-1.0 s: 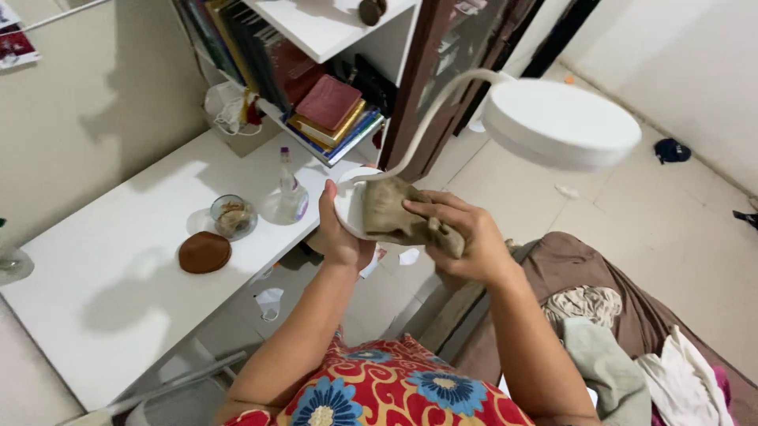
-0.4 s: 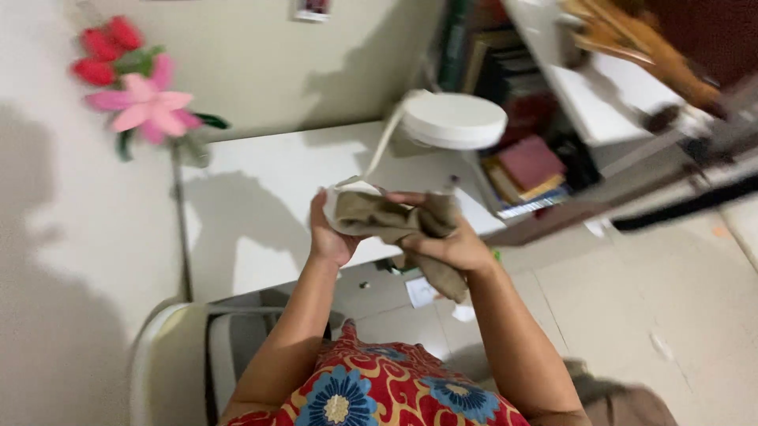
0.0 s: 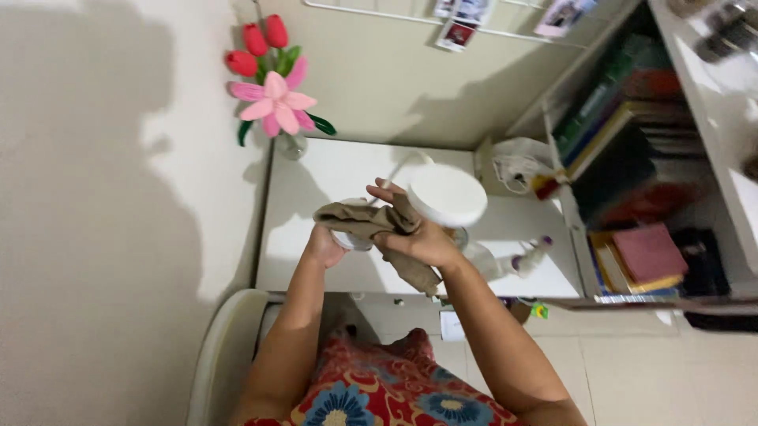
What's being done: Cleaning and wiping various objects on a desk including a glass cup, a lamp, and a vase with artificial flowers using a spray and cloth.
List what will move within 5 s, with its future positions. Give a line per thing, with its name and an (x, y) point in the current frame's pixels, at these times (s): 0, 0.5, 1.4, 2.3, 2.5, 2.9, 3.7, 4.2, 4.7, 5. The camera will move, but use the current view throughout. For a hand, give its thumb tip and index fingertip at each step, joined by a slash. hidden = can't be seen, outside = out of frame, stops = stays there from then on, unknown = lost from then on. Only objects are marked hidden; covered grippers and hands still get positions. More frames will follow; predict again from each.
white gooseneck desk lamp: (445, 195) (362, 198) (368, 163) (323, 181) (324, 181) (345, 164) (285, 137) (280, 137) stops
olive-brown cleaning cloth: (379, 230) (313, 176) (332, 178) (343, 218) (340, 220) (332, 218) (304, 211) (300, 214) (343, 237) (393, 263)
left hand: (336, 207)/(360, 202) (320, 184)/(336, 178) (328, 184)/(317, 177) (334, 197)/(328, 171) (340, 187)/(335, 145) (339, 168)/(352, 144) (299, 149)/(290, 118) (292, 151)/(275, 115) (302, 152)/(282, 130) (372, 224)/(377, 215)
right hand: (379, 239)/(380, 183) (335, 184)/(329, 149) (327, 170)/(324, 143) (338, 227)/(332, 191) (339, 227)/(333, 194) (338, 229)/(334, 197) (300, 222)/(303, 177) (299, 227)/(298, 183) (347, 251)/(342, 212) (394, 278)/(390, 244)

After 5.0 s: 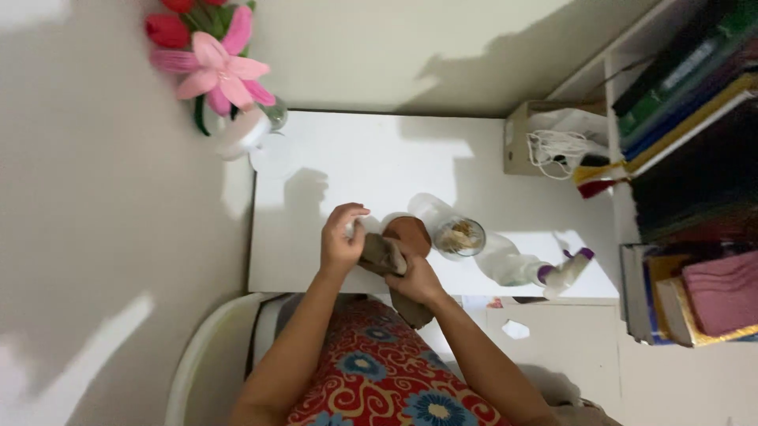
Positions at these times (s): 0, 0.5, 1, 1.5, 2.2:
olive-brown cleaning cloth: (386, 260) (407, 277) (404, 233) (389, 104) (331, 219)
round brown coaster: (407, 235) (401, 230) (328, 209) (292, 201) (293, 191)
left hand: (359, 220)/(365, 211) (397, 255)/(390, 203) (327, 207)/(315, 210) (286, 204)/(279, 196) (291, 199)/(289, 189)
right hand: (386, 279)/(385, 238) (410, 293)/(401, 263) (397, 241)/(400, 217) (383, 136)/(387, 99) (319, 237)/(309, 215)

